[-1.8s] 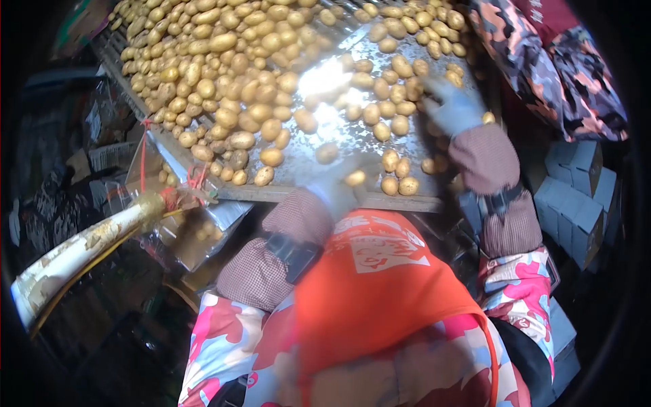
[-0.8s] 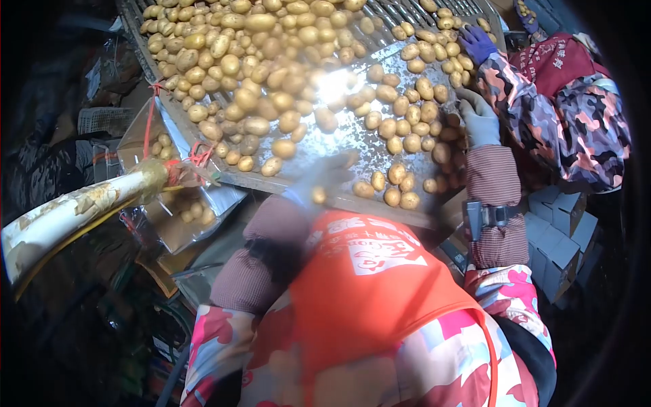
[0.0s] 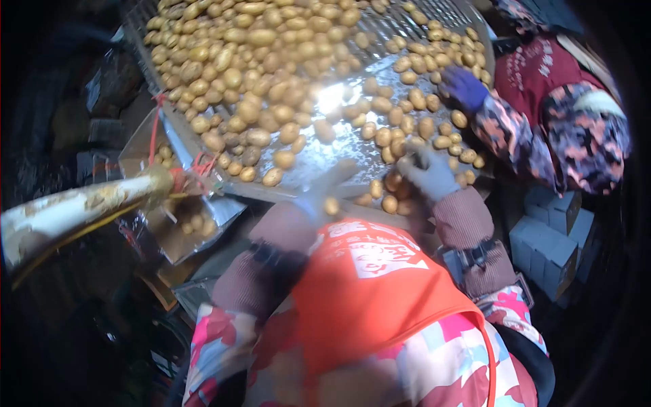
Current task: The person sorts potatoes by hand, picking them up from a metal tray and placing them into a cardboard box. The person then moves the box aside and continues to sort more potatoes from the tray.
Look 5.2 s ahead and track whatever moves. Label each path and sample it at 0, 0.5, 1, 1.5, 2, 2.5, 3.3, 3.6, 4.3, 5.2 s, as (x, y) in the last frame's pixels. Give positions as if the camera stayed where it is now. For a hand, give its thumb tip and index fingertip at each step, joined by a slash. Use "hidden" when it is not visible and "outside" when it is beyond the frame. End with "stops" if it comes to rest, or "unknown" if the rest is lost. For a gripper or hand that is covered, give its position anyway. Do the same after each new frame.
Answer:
small oval yellow potato: (332, 206) (288, 230) hidden hidden hidden hidden hidden hidden hidden hidden
handful of small potatoes: hidden hidden hidden hidden hidden hidden (273, 109) (255, 175) (274, 189) (241, 245)
left hand: (359, 193)/(362, 172) (290, 199)/(303, 202) (190, 287)/(194, 278) (282, 153)/(282, 136) (324, 127)/(323, 118) (325, 94)/(315, 76) (274, 88)/(275, 86) (256, 159)/(256, 151) (258, 166)/(277, 163) (222, 233)/(234, 227)
right hand: (400, 165)/(407, 146) (280, 140)/(269, 117) (324, 98)/(317, 74) (352, 184)/(338, 161) (365, 189)/(358, 168) (368, 187)/(362, 166) (364, 181)/(358, 160) (307, 149)/(289, 132) (279, 117)/(265, 107) (288, 155)/(268, 139)

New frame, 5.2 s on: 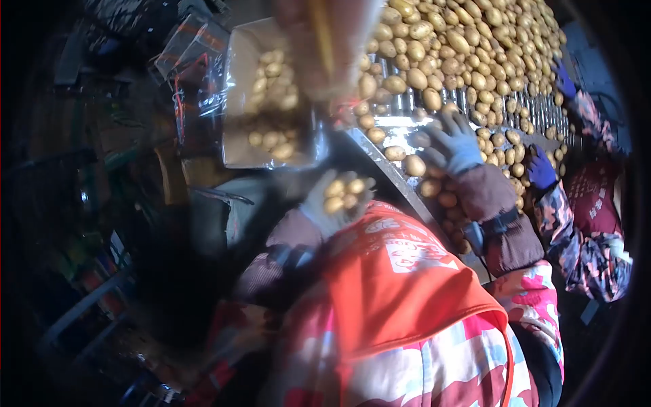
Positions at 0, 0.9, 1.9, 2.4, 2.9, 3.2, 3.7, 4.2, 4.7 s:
large oval yellow potato: hidden hidden (467, 136) (434, 159) (439, 174) (434, 185) (426, 202) (421, 200) (306, 170)
large round yellow potato: hidden hidden hidden hidden hidden (507, 178) (481, 183) (443, 190) (307, 145)
left hand: (329, 170)/(350, 173) (320, 170)/(337, 170) (421, 168)/(420, 174) (443, 150)/(445, 143) (440, 141)/(442, 133) (454, 189)/(455, 185) (439, 208)/(447, 196) (443, 186)/(453, 182) (295, 137)/(315, 138)
right hand: (432, 149)/(427, 126) (354, 183)/(349, 169) (459, 141)/(471, 129) (521, 196)/(528, 190) (506, 162)/(514, 158) (503, 180)/(510, 172) (469, 210)/(474, 193) (481, 181)/(484, 170) (439, 201)/(455, 176)

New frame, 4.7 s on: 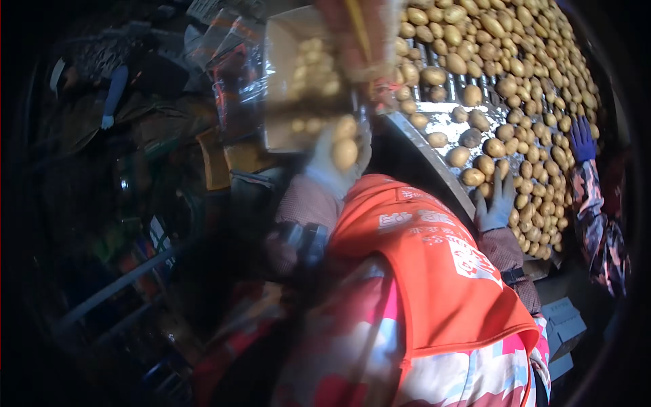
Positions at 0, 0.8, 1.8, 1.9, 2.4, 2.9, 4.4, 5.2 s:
large oval yellow potato: (345, 154) (326, 125) hidden hidden hidden hidden hidden hidden
left hand: (333, 120)/(354, 121) (310, 101)/(342, 107) (341, 122)/(346, 118) (394, 143)/(402, 148) (459, 124)/(461, 142) stops
right hand: (481, 192)/(498, 166) (480, 194)/(495, 168) (489, 203)/(508, 184) (495, 211)/(515, 193) (549, 253)/(555, 251) (521, 183)/(530, 176) (496, 178)/(506, 165) (556, 233)/(564, 229)

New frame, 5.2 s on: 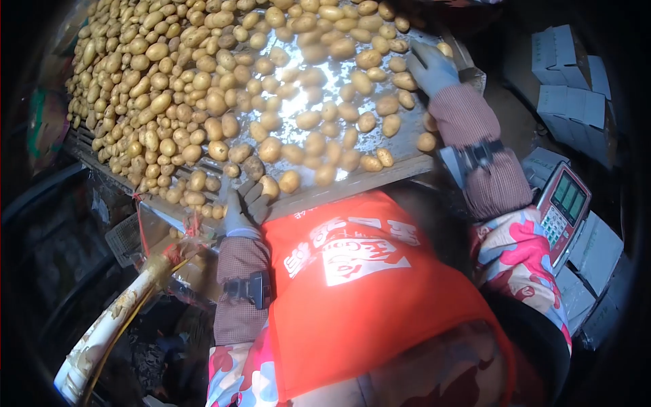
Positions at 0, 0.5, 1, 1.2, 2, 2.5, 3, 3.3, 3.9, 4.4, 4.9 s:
small pale potato: hidden hidden hidden hidden hidden (309, 35) (209, 270) hidden hidden hidden hidden
left hand: (229, 186)/(252, 180) (228, 188)/(251, 181) (227, 188)/(251, 181) (227, 189)/(252, 182) (236, 190)/(254, 181) (256, 192)/(260, 177) (204, 270)/(207, 262) (221, 246)/(230, 240) (254, 182)/(266, 173) (238, 190)/(252, 181) (235, 186)/(254, 176)
right hand: (411, 64)/(413, 47) (419, 101)/(417, 83) (376, 63)/(370, 44) (307, 33)/(303, 13) (294, 0)/outside (299, 48)/(302, 32) (348, 74)/(339, 62) (311, 76)/(299, 57) (414, 53)/(414, 38) (357, 66)/(351, 47) (302, 63)/(301, 44)

